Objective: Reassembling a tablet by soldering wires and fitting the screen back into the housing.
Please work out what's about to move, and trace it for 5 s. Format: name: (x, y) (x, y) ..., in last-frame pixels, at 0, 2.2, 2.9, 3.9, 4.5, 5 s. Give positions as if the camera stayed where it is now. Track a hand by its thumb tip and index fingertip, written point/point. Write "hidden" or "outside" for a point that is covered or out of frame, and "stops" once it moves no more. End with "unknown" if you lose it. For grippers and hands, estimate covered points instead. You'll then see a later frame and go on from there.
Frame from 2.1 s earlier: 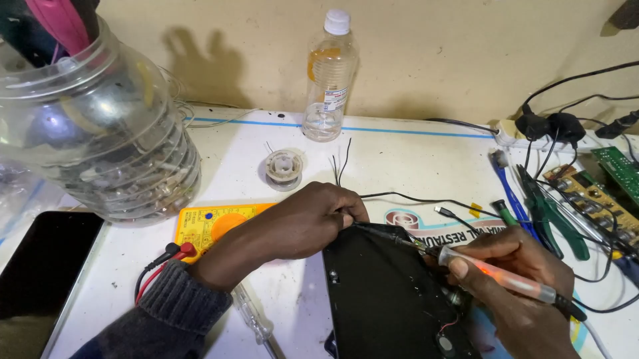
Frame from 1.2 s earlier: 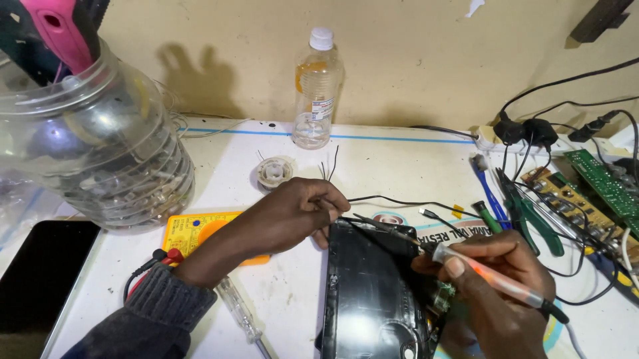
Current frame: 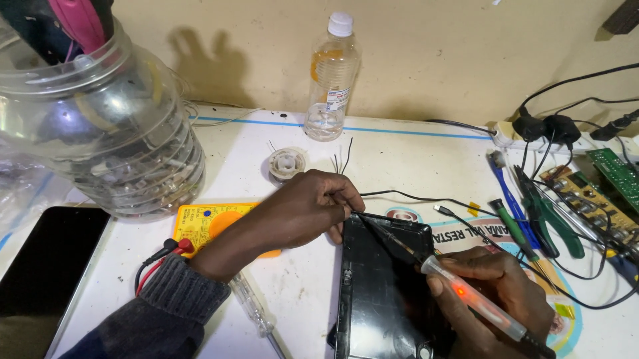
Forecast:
black tablet back cover: (385, 291) (385, 295) (404, 294) (441, 268) (415, 260) (393, 250)
open tablet body with circuit board and battery: (453, 307) (453, 307) (453, 307) (453, 307) (453, 307) (404, 308)
left hand: (346, 210)/(360, 215) (365, 210)/(371, 197) (387, 188)/(388, 172) (443, 227)/(422, 212) (466, 245)/(409, 203) (442, 223)/(409, 203)
right hand: (433, 272)/(447, 264) outside (427, 302)/(416, 309) (474, 290)/(493, 305) (628, 288)/(562, 223) (459, 343)/(460, 273)

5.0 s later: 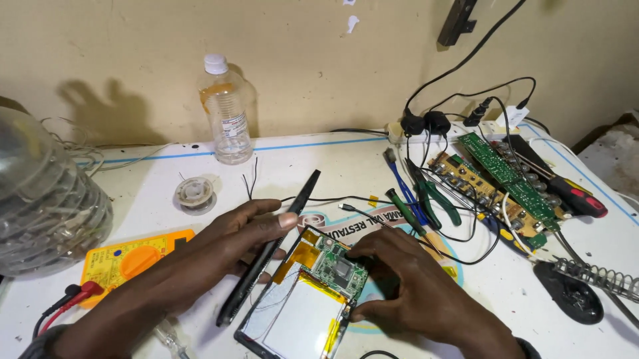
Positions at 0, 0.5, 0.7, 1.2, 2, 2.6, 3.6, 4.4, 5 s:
black tablet back cover: (270, 247) (233, 235) (231, 238) (251, 246) (250, 245) (250, 248) (263, 237) (257, 265) (256, 265)
left hand: (290, 216)/(291, 206) (238, 176)/(282, 197) (233, 177)/(280, 202) (240, 184)/(300, 206) (241, 180)/(303, 211) (238, 182)/(292, 207) (254, 190)/(279, 201) (262, 217)/(264, 223) (266, 214)/(268, 222)
right hand: (353, 316)/(348, 257) (399, 223)/(395, 213) (398, 220)/(396, 219) (371, 233)/(371, 219) (359, 246)/(357, 234) (360, 246)/(366, 242) (358, 245)/(356, 235) (362, 249)/(364, 239) (363, 246)/(357, 233)

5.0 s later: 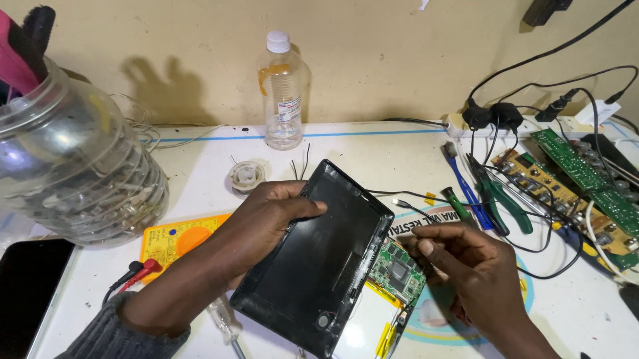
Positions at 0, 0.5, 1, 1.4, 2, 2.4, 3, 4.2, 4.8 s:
black tablet back cover: (315, 259) (295, 247) (302, 225) (311, 232) (340, 252) (331, 257) (326, 253) (333, 274) (336, 274)
left hand: (326, 206)/(329, 215) (315, 195)/(311, 208) (316, 187)/(292, 201) (325, 193)/(288, 208) (307, 185)/(321, 179) (306, 189)/(314, 181) (305, 183)/(315, 183) (326, 219)/(332, 224) (328, 221)/(335, 218)
right hand: (423, 248)/(416, 233) (428, 242)/(421, 231) (429, 244)/(423, 233) (429, 241)/(423, 231) (430, 243)/(420, 229) (431, 243)/(422, 228) (433, 240)/(422, 224) (359, 204)/(354, 193) (376, 201)/(365, 197)

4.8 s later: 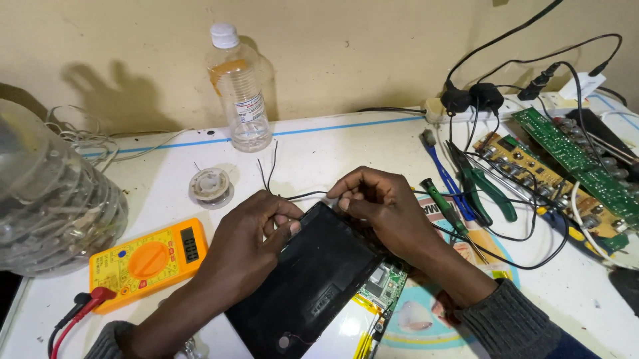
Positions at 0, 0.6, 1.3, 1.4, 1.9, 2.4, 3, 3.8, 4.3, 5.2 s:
right hand: (343, 199)/(332, 197) (338, 197)/(337, 194) (317, 213)/(314, 211) (316, 213)/(313, 211) (316, 216)/(313, 207) (314, 215)/(312, 202) (317, 211)/(315, 205) (317, 202)/(313, 199) (317, 221)/(317, 223) (314, 217)/(311, 214)

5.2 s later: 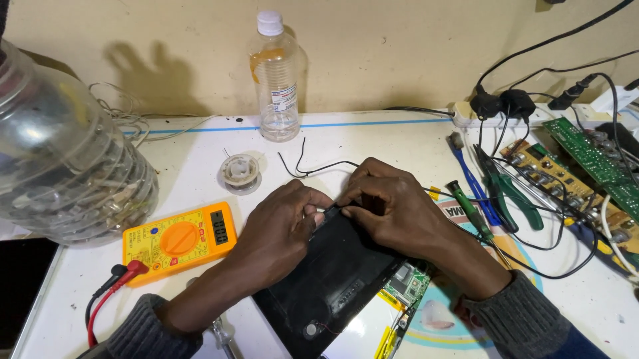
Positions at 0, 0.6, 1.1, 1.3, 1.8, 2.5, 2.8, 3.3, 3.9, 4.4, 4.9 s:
black tablet back cover: (326, 281) (328, 271) (318, 269) (318, 269) (317, 270) (319, 281) (317, 278) (320, 280) (320, 279) (324, 278) (322, 265)
left hand: (317, 214)/(330, 206) (313, 207)/(329, 200) (312, 209)/(326, 203) (311, 209)/(325, 203) (315, 206)/(328, 201) (316, 209)/(327, 206) (311, 208)/(325, 205) (306, 206)/(321, 200) (304, 206)/(321, 201) (302, 222)/(306, 217) (320, 208)/(318, 200)
right hand: (344, 209)/(341, 205) (370, 183)/(364, 176) (358, 198)/(352, 190) (358, 200)/(352, 190) (364, 191)/(356, 183) (340, 201)/(338, 196) (340, 206)/(344, 201) (344, 207)/(346, 203) (342, 210)/(342, 204) (345, 205)/(344, 199) (354, 187)/(359, 187)

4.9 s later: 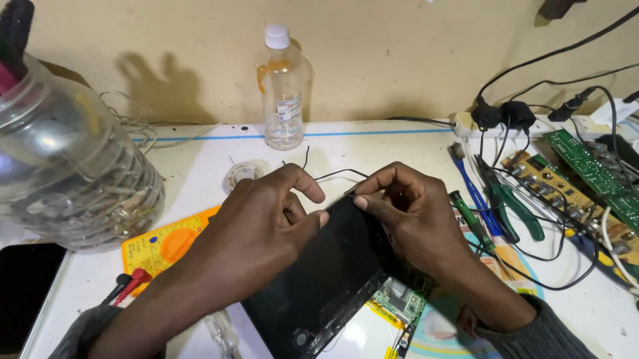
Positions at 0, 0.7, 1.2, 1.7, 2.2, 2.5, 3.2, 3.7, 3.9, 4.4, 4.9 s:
black tablet back cover: (324, 274) (366, 241) (364, 246) (359, 241) (341, 235) (308, 257) (329, 289) stops
left hand: (324, 218)/(322, 210) (380, 276)/(371, 204) (390, 283)/(369, 216) (368, 263)/(366, 217) (339, 241)/(351, 237) (303, 202)/(320, 184) (314, 234)/(335, 222) (310, 236)/(332, 221) (310, 236)/(334, 222) (313, 236)/(333, 224) (344, 222)/(347, 212)
right hand: (357, 197)/(362, 197) (392, 230)/(393, 224) (393, 222)/(394, 220) (385, 221)/(389, 220) (368, 218)/(373, 211) (366, 204)/(369, 200) (352, 220)/(352, 216) (352, 219)/(350, 216) (353, 217)/(357, 214) (361, 210)/(350, 212) (363, 219)/(353, 214)

